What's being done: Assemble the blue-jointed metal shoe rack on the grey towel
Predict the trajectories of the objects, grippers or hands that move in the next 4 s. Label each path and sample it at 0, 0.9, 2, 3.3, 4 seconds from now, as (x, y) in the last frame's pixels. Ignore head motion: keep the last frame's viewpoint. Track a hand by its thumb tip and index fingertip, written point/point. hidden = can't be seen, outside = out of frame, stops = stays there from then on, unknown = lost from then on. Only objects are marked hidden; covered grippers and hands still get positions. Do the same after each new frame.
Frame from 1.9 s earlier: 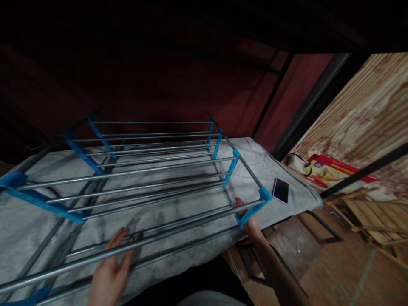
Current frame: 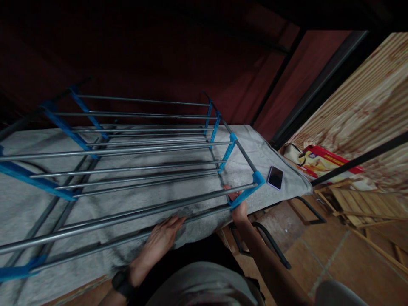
loose metal rod: (145, 231) (142, 232) (137, 216) (145, 206) (145, 206)
left hand: (175, 229)/(187, 220) (177, 230)/(185, 220) (193, 200)/(198, 202) (149, 238)/(152, 232) (152, 235)/(153, 229)
right hand: (232, 191)/(229, 189) (238, 192)/(233, 192) (236, 192)/(232, 189) (236, 181)/(227, 180) (235, 180)/(227, 179)

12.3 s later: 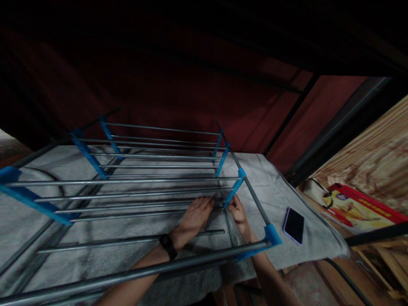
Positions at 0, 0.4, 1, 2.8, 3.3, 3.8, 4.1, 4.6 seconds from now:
left hand: (209, 210)/(215, 203) (215, 203)/(218, 201) (215, 200)/(219, 200) (205, 216)/(209, 213) (208, 212)/(212, 211) (208, 213)/(217, 210) (222, 212)/(224, 207) (223, 208)/(225, 204)

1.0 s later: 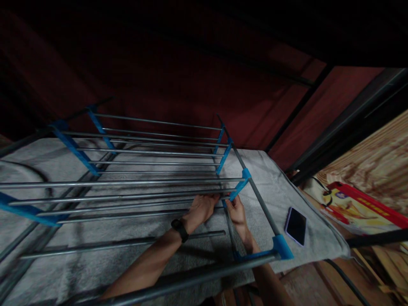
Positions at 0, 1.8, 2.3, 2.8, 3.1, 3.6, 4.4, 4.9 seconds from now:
metal shelf rod: (144, 213) (155, 215) (150, 214) (147, 214) (146, 213) stops
left hand: (215, 201)/(219, 200) (204, 217)/(208, 213) (208, 212)/(211, 210) (207, 213)/(217, 210) (223, 213)/(224, 207) (223, 208)/(225, 204) stops
right hand: (226, 200)/(227, 194) (226, 216)/(227, 203) stops

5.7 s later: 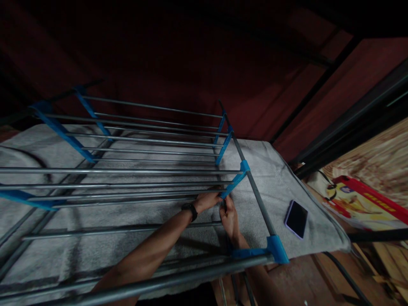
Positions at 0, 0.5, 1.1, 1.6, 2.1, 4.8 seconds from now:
metal shoe rack with blue joints: (148, 184) (149, 183) (153, 183) (156, 183) (157, 183) (166, 180)
metal shelf rod: (142, 200) (142, 201) (144, 201) (152, 202) (155, 203) (159, 203)
left hand: (221, 199)/(223, 196) (204, 202)/(206, 196) (198, 202)/(197, 203) (196, 205)/(194, 203) (190, 204)/(188, 207) (176, 207)/(172, 204)

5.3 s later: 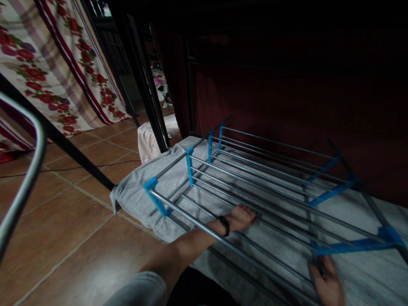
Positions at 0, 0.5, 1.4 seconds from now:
left hand: (256, 225)/(253, 219) (248, 218)/(245, 215) (248, 218)/(246, 212)

